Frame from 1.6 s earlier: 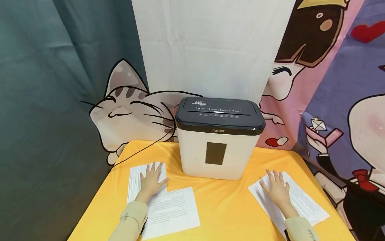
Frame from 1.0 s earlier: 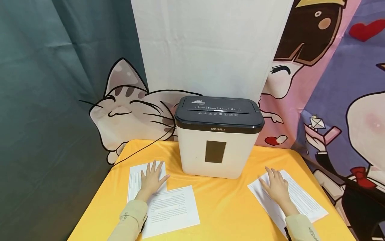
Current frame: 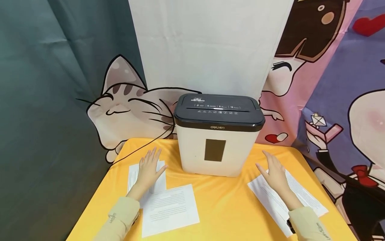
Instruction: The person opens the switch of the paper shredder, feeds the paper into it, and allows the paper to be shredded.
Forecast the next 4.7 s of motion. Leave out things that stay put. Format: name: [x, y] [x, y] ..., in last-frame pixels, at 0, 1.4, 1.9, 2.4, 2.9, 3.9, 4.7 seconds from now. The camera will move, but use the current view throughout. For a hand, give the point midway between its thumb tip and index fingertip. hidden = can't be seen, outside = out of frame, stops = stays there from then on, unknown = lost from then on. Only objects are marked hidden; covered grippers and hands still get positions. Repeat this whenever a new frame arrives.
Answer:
left hand: [162, 157] [188, 117] [205, 110] [205, 102] [206, 104] [201, 105] [203, 104]
right hand: [260, 158] [252, 113] [243, 109] [239, 107] unknown

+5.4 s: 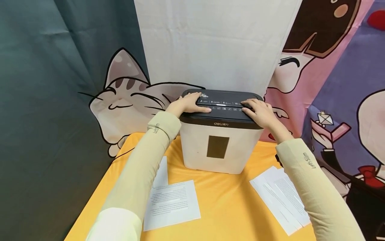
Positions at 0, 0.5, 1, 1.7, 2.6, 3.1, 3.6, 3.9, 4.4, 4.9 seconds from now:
left hand: [206, 100] [207, 99] [202, 104] [196, 123] [187, 161] [162, 184] [147, 195] [149, 198] stops
right hand: [242, 106] [245, 106] [251, 106] [250, 116] [231, 156] [219, 175] [204, 186] [199, 192] [196, 193] [194, 194]

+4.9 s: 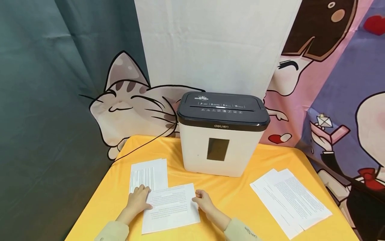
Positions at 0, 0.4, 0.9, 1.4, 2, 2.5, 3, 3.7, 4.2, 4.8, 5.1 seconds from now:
printed white paper sheet: [170, 208] [170, 207] [170, 206] [172, 204] [178, 191] [186, 182] [196, 173] [205, 155] [209, 137] [218, 104] [221, 89]
left hand: [150, 202] [150, 202] [150, 201] [149, 194] [154, 188] [169, 183] [177, 171] [183, 151] [185, 134] [193, 101] [195, 86]
right hand: [194, 197] [192, 196] [192, 200] [195, 198] [202, 186] [212, 177] [223, 168] [238, 152] [244, 137] [257, 105] [261, 90]

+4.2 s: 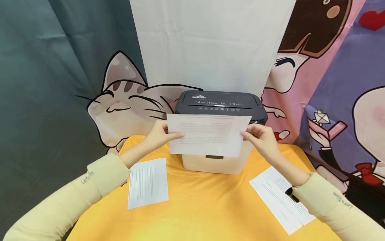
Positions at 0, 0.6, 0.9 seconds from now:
printed white paper sheet: [207, 135] [215, 103] [218, 87]
left hand: [183, 133] [191, 100] [192, 84]
right hand: [242, 134] [255, 102] [258, 88]

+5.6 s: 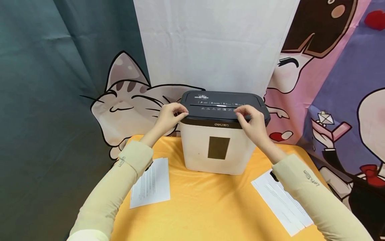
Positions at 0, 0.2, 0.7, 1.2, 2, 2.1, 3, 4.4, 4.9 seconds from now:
left hand: [187, 113] [183, 120] [169, 136] [153, 152] [145, 169] [144, 171] [140, 182] [139, 183] [147, 184]
right hand: [236, 112] [231, 121] [221, 143] [214, 157] [182, 186] [180, 188] [178, 194] [181, 197] [184, 192]

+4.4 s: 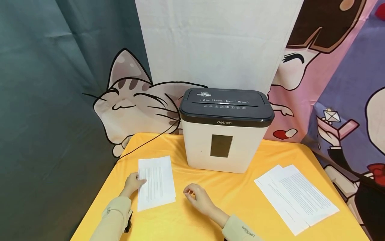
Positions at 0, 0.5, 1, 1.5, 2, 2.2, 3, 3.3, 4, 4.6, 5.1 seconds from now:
printed white paper sheet: [156, 183] [160, 187] [172, 192] [180, 200] [186, 203] [186, 203] [192, 188] [197, 179] [201, 174] [203, 168] [206, 162]
left hand: [142, 181] [149, 182] [163, 183] [173, 191] [182, 192] [183, 192] [176, 187] [176, 183] [186, 174] [186, 168] [188, 159]
right hand: [183, 195] [186, 190] [191, 181] [192, 180] [197, 193] [199, 194] [207, 184] [213, 177] [216, 172] [219, 168] [225, 161]

